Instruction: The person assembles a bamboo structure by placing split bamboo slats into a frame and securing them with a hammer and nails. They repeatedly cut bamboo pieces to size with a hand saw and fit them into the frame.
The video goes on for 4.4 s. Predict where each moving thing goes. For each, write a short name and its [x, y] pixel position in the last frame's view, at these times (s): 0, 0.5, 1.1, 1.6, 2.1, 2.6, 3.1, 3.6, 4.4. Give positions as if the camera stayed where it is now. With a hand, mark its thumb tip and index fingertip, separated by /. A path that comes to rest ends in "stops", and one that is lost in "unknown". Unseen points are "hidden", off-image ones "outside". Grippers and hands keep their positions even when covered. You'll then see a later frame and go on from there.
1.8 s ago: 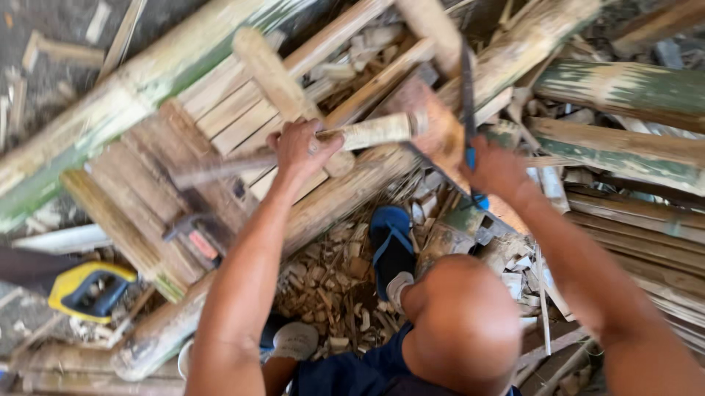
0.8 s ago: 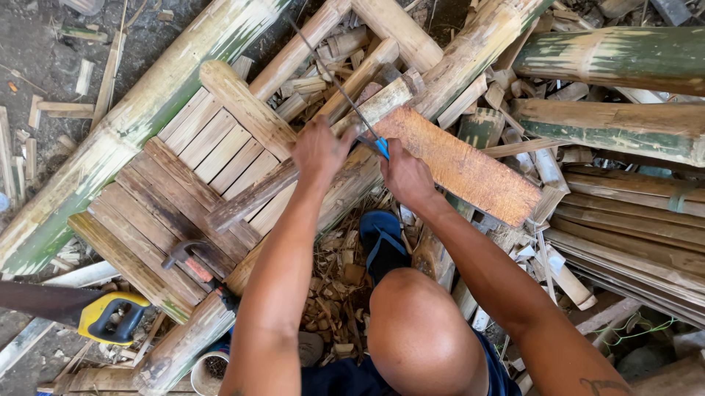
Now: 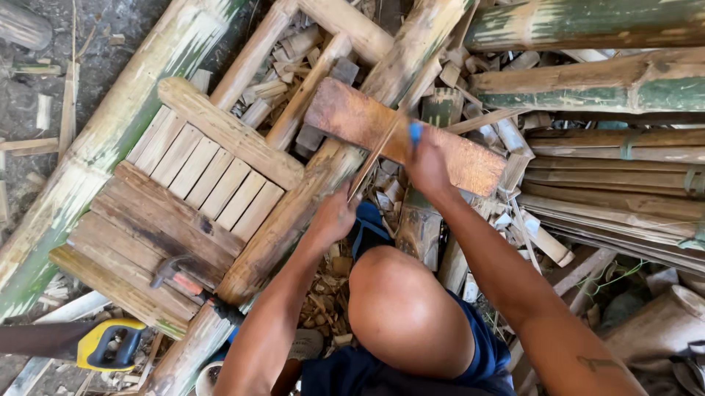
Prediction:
machete with blue handle: [412, 105] [398, 94] [390, 92] [381, 91] [383, 106] [395, 117] stops
dark brown bamboo slat: [372, 156] [375, 155] [374, 156] [368, 150] [331, 154] [212, 185] [201, 189] [200, 192] [193, 189]
left hand: [361, 200]/[356, 181] [364, 196]/[357, 186] [360, 199]/[354, 190] [359, 199]/[354, 204] [318, 195]/[310, 182] [212, 222]/[202, 211] [223, 252]/[194, 232] [232, 256]/[198, 234] [229, 258]/[199, 235]
right hand: [410, 145]/[420, 132] [415, 137]/[427, 129] [408, 136]/[422, 126] [400, 149]/[412, 142] [402, 158]/[408, 131] [249, 224]/[241, 205] [228, 232]/[213, 213] [226, 238]/[208, 214] [219, 241]/[204, 217]

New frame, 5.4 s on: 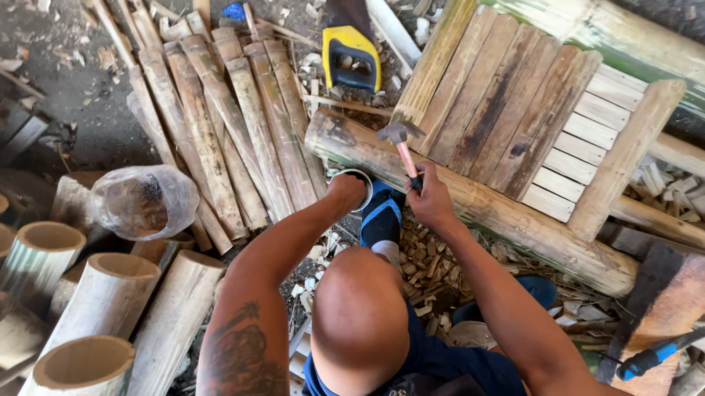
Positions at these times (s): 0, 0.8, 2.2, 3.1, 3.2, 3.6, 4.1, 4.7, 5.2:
claw hammer: [410, 165] [553, 227] [593, 241] [571, 239] [584, 238] [563, 244] [567, 250] [467, 205] [425, 192]
dark brown bamboo slat: [553, 126] [553, 126] [567, 130] [567, 136] [569, 133] [570, 135] [575, 134] [572, 129] [572, 129]
left hand: [356, 195]/[354, 195] [489, 169]/[493, 170] [533, 213]/[531, 204] [515, 191]/[565, 180] [514, 191]/[563, 180] [516, 195]/[565, 181] [518, 196]/[570, 180] [393, 157]/[394, 157] [367, 196]/[364, 198]
right hand: [412, 186]/[417, 167] [548, 249]/[566, 236] [590, 262]/[621, 228] [571, 260]/[599, 228] [578, 259]/[609, 226] [571, 261]/[593, 229] [560, 268]/[586, 241] [471, 227]/[482, 192] [425, 211]/[431, 175]

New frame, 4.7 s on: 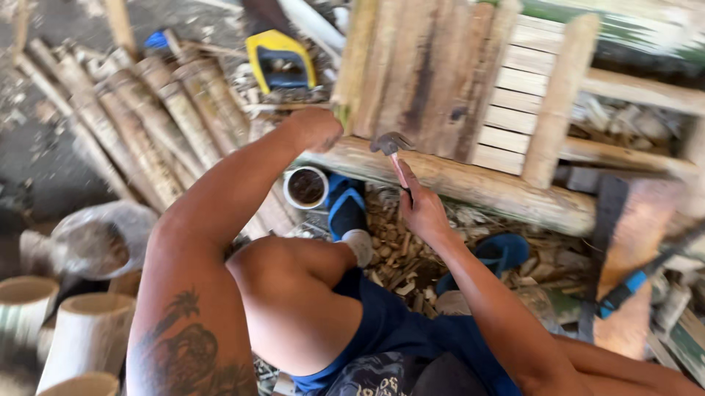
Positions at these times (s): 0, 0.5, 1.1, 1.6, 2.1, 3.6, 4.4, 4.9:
claw hammer: [400, 174] [360, 171] [422, 159] [531, 92] [522, 87] [520, 96] [526, 67] [529, 64]
dark brown bamboo slat: [486, 82] [486, 82] [486, 82] [486, 82] [479, 101] [487, 97] stops
left hand: [322, 143]/[324, 143] [315, 187]/[313, 190] [324, 153]/[330, 144] [477, 43]/[481, 33] [514, 11]/[513, 6] [509, 80]/[498, 40] [505, 77]/[498, 44] [505, 77]/[497, 45]
right hand: [404, 194]/[405, 157] [356, 188]/[351, 152] [423, 176]/[429, 143] [534, 92]/[558, 55] [531, 81]/[550, 44] [528, 85]/[546, 64] [531, 74]/[557, 32] [535, 70]/[558, 29]

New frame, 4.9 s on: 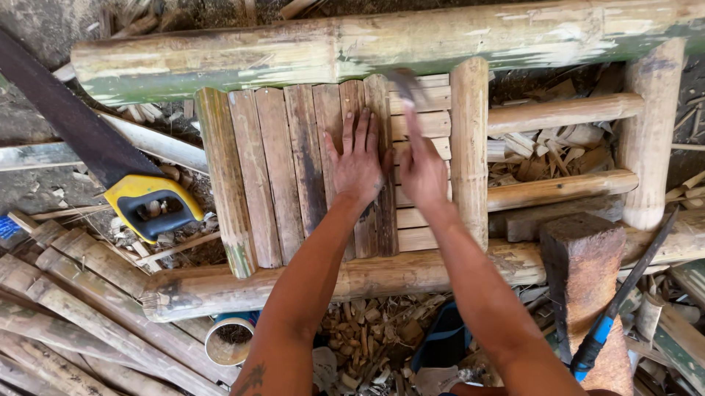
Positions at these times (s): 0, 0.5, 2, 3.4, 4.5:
claw hammer: [413, 123] [421, 108] [329, 240] stops
dark brown bamboo slat: [382, 165] [381, 167] [385, 136] stops
pale speckled bamboo slat: hidden hidden outside outside [181, 373]
left hand: [390, 153]/[369, 119] [390, 151]/[369, 116] [164, 342]/[161, 334] [129, 393]/outside [204, 350]/[179, 317]
right hand: [416, 147]/[421, 106] [414, 138]/[419, 99] [220, 363]/[204, 348] [203, 393]/[192, 378] [270, 359]/[244, 347]

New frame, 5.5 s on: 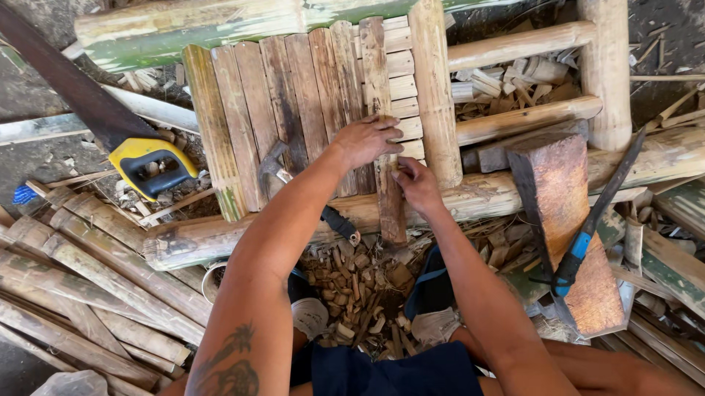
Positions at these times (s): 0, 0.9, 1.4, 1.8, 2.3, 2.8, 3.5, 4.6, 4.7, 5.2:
machete with blue handle: [597, 213] [597, 213] [597, 213] [597, 213] [597, 213] [621, 217] [572, 174] [604, 177] [604, 164] [625, 181]
pale speckled bamboo slat: [382, 130] [377, 129] [377, 124] [376, 126] [382, 121] [452, 149] [510, 183] [528, 200] [545, 204] [561, 214]
left hand: [377, 149]/[399, 152] [368, 186]/[397, 170] [371, 193]/[396, 170] [375, 194]/[397, 169] [373, 188]/[399, 159] [468, 184]/[468, 152] [544, 201]/[514, 173] [493, 219]/[494, 193] [505, 223]/[502, 208] [500, 234]/[505, 209]
right hand: [393, 173]/[395, 161] [414, 158]/[413, 151] [402, 161]/[402, 152] [404, 162]/[401, 156] [416, 159]/[410, 152] [592, 196]/[602, 187] [553, 232]/[579, 217] [565, 224]/[585, 217] [571, 224]/[591, 222] [587, 232]/[605, 227]

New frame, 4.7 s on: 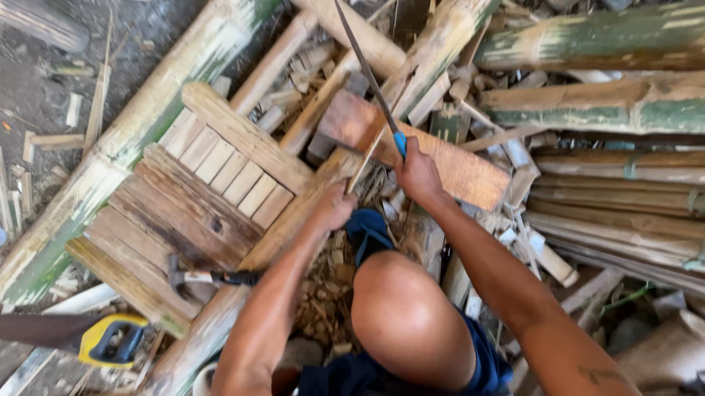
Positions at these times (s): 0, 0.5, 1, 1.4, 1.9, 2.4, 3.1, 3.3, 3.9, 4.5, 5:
machete with blue handle: [381, 101] [406, 100] [433, 72] [435, 54] [425, 84] [390, 109] [389, 120] [382, 120] [373, 143] stops
pale speckled bamboo slat: [365, 163] [376, 162] [382, 142] [380, 133] [380, 146] [377, 158] [321, 145] [271, 163] [209, 176] [200, 175] [201, 177]
left hand: [357, 195]/[354, 184] [356, 207]/[350, 185] [357, 198]/[353, 176] [355, 189]/[351, 171] [358, 192]/[350, 171] [359, 199]/[354, 190] [314, 186]/[303, 169] [280, 191]/[269, 176] [250, 219]/[223, 198] [250, 228]/[225, 200] [252, 228]/[226, 202]
right hand: [400, 158]/[411, 145] [414, 155]/[424, 141] [424, 142]/[436, 135] [424, 135]/[438, 124] [417, 131]/[431, 114] [407, 143]/[420, 132] [408, 170]/[417, 145] [357, 137]/[357, 119] [262, 219]/[249, 193] stops

